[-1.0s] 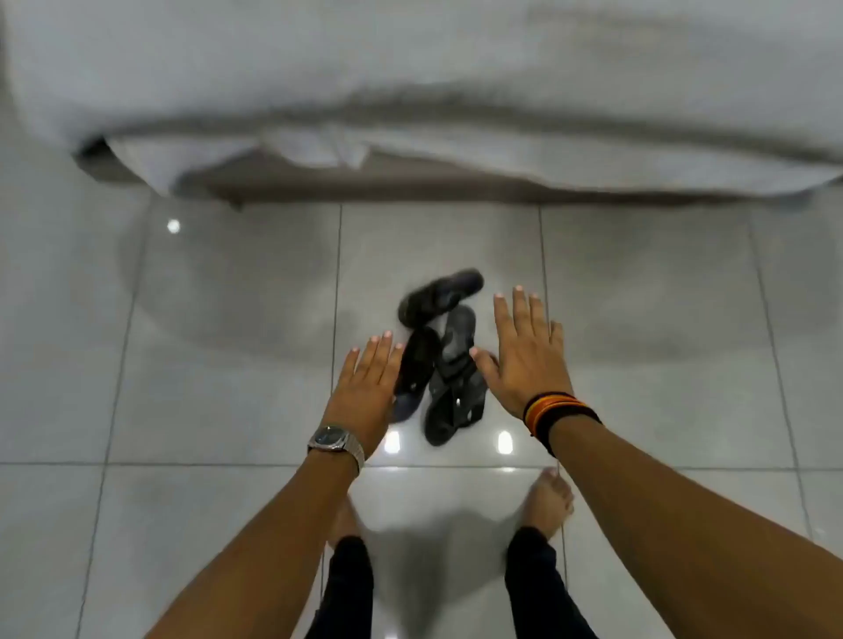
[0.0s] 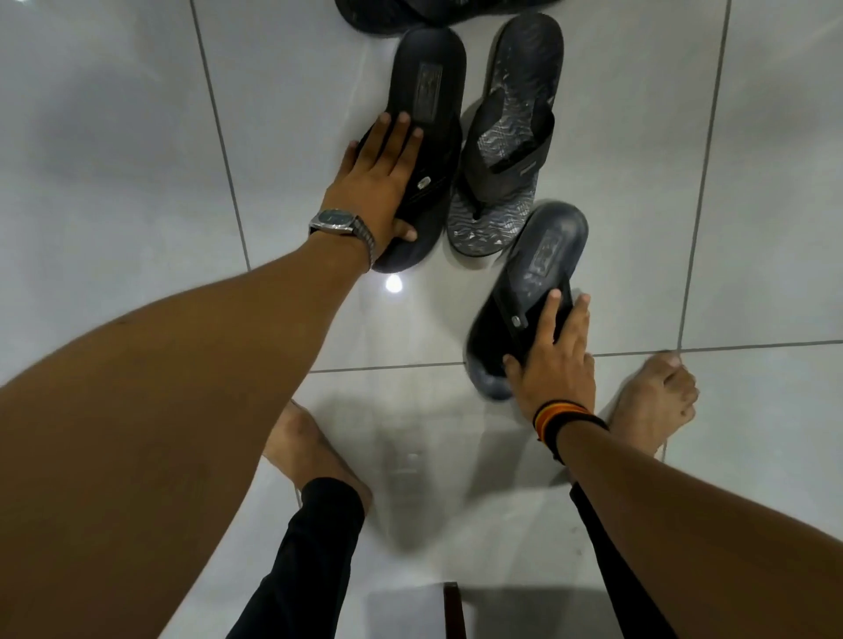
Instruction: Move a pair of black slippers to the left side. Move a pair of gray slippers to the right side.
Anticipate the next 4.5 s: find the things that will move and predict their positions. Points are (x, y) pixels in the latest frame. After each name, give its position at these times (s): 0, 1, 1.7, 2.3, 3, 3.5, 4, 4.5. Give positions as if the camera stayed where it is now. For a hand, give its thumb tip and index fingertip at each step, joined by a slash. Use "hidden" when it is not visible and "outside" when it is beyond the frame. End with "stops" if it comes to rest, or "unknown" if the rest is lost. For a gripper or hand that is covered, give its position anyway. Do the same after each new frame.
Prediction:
black flip-flop with silver stud: (528, 298) (503, 248) (272, 216) (282, 162) (246, 115) stops
black flip-flop with silver stud: (418, 148) (382, 56) (387, 77) (386, 153) (345, 99) (355, 108) stops
gray textured flip-flop: (506, 137) (494, 22) (490, 34) (490, 34) (497, 8) (574, 36) (665, 44) (701, 44)
gray textured flip-flop: (428, 11) (428, 11) (428, 11) (428, 11) (428, 11) outside (564, 19) (609, 56)
left hand: (408, 237)/(411, 130) (469, 291)/(507, 223) (318, 304)/(277, 212) (299, 254)/(282, 146) (336, 128)/(328, 13) outside (507, 109)/(534, 9) (592, 154)/(609, 39)
right hand: (509, 356)/(561, 293) (467, 101)/(470, 31) (362, 162)/(382, 112) (371, 227)/(376, 167) (473, 115)/(482, 30) (557, 127)/(575, 60) (636, 123)/(652, 67) (701, 107)/(704, 35)

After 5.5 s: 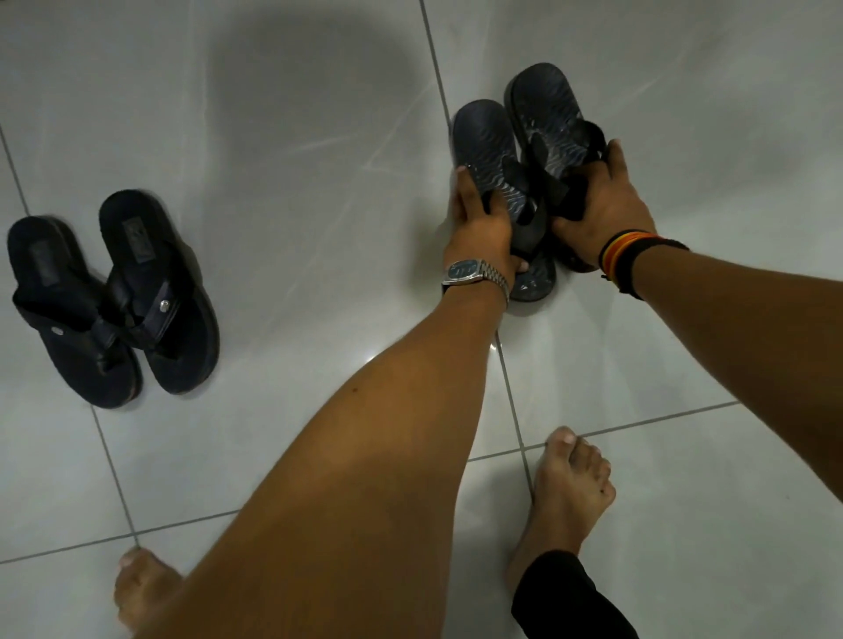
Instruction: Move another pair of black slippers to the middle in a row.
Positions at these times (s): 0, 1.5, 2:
black flip-flop with silver stud: (72, 311) outside outside
black flip-flop with silver stud: (159, 290) (22, 329) outside
left hand: (522, 267)/(492, 186) outside outside
right hand: (553, 223)/(583, 173) (52, 403)/(19, 334) (37, 410)/outside

